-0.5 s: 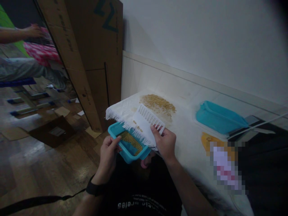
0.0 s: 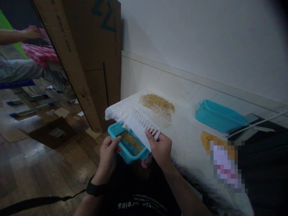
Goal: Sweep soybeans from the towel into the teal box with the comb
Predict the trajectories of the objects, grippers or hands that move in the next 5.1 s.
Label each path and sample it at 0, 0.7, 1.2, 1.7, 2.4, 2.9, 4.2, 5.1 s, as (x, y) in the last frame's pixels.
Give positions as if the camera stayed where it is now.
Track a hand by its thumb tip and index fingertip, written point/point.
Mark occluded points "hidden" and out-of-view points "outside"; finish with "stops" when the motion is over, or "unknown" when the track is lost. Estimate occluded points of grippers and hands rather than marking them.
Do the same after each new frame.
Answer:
teal plastic box: (129, 143) (134, 146) (135, 148) (134, 147) (133, 147) (135, 148) (141, 150) (141, 152)
white plastic comb: (142, 127) (191, 129) (183, 120) (173, 115) (160, 109) (157, 111) (159, 114) (157, 124)
left hand: (122, 137)/(117, 144) (128, 140)/(123, 146) (129, 141)/(123, 149) (128, 141)/(122, 148) (127, 140)/(121, 147) (128, 141)/(123, 150) (134, 143)/(130, 150) (133, 143)/(129, 152)
right hand: (146, 131)/(145, 134) (195, 134)/(195, 136) (188, 125)/(187, 129) (178, 120)/(177, 122) (165, 113)/(166, 117) (162, 116)/(162, 119) (161, 122)/(158, 122) (166, 128)/(165, 124)

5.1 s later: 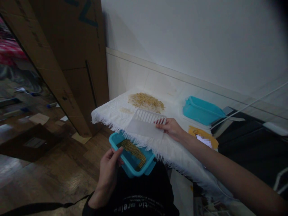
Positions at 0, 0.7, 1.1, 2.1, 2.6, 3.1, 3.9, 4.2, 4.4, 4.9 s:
white plastic comb: (146, 124) (137, 111) (134, 102) (136, 109) (146, 114) (136, 109) (124, 102) (130, 90) (143, 93) (152, 111)
right hand: (156, 127)/(154, 124) (141, 111)/(142, 110) (137, 102)/(139, 101) (139, 114)/(139, 117) (153, 114)/(152, 111) unknown

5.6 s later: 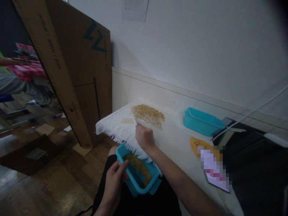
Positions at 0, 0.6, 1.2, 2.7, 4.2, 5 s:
teal plastic box: (138, 170) (138, 170) (138, 170) (129, 165) (131, 170) (130, 172)
white plastic comb: (135, 119) (134, 113) (143, 113) (143, 114) (155, 121) (153, 118)
left hand: (129, 161)/(125, 171) (128, 160)/(125, 171) (130, 160)/(126, 170) (120, 156)/(116, 166) (121, 158)/(116, 166) (120, 159)/(117, 164)
right hand: (138, 127)/(136, 126) (137, 117)/(137, 120) (146, 116)/(146, 119) (147, 116)/(147, 119) (161, 120)/(162, 122) (160, 117)/(161, 118)

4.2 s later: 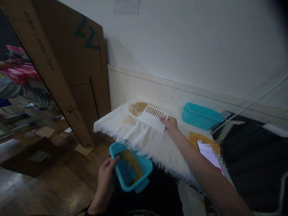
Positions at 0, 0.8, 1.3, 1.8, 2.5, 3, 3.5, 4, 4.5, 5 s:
teal plastic box: (130, 167) (130, 169) (116, 181) (141, 168) (176, 149) (173, 145) stops
white plastic comb: (153, 118) (151, 114) (151, 112) (153, 110) (152, 110) (146, 109) (141, 109) (141, 110) (146, 106) (151, 112)
left hand: (120, 156)/(116, 164) (119, 157)/(116, 162) (110, 164)/(108, 170) unknown
right hand: (159, 117)/(160, 118) (158, 114)/(159, 115) (156, 110)/(157, 112) (157, 109)/(159, 111) (157, 111)/(158, 109) unknown

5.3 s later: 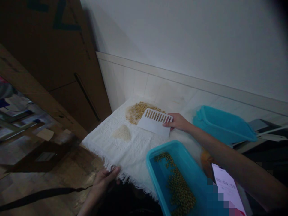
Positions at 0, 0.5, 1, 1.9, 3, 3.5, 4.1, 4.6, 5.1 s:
teal plastic box: (181, 183) (181, 183) (181, 183) (181, 183) hidden outside outside (124, 202) (126, 199)
white plastic comb: (155, 122) (155, 119) (160, 120) (165, 121) (161, 130) (157, 131) (160, 136) (156, 140) (159, 135)
left hand: (120, 167)/(118, 180) (110, 162)/(109, 164) (105, 162)/(102, 164) (85, 140)/(84, 148) unknown
right hand: (162, 126)/(163, 122) (163, 123)/(163, 119) (169, 124)/(170, 120) (173, 124)/(175, 123) (172, 135)/(169, 133) (170, 136)/(165, 134) (173, 140)/(168, 137) (168, 142)/(164, 140) (175, 140)/(172, 139)

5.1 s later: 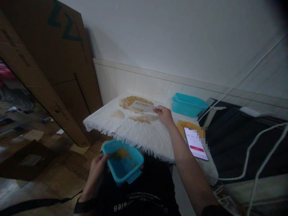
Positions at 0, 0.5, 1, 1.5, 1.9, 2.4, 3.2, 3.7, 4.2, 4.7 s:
teal plastic box: (122, 162) (117, 164) (116, 163) (114, 163) (115, 162) (114, 161) (118, 162) (121, 162) (116, 162) (115, 170)
white plastic comb: (144, 108) (161, 116) (157, 116) (153, 115) (154, 112) (148, 116) (145, 117) (141, 120) stops
left hand: (112, 153)/(110, 159) (107, 156)/(104, 165) unknown
right hand: (155, 109)/(153, 110) (167, 122)/(169, 125) (162, 124)/(163, 126) (157, 123)/(158, 125) (158, 117)/(158, 120) (154, 120)/(154, 121) (152, 121)/(150, 120) (151, 123)/(148, 121) (149, 124)/(149, 125) (149, 124)/(149, 125)

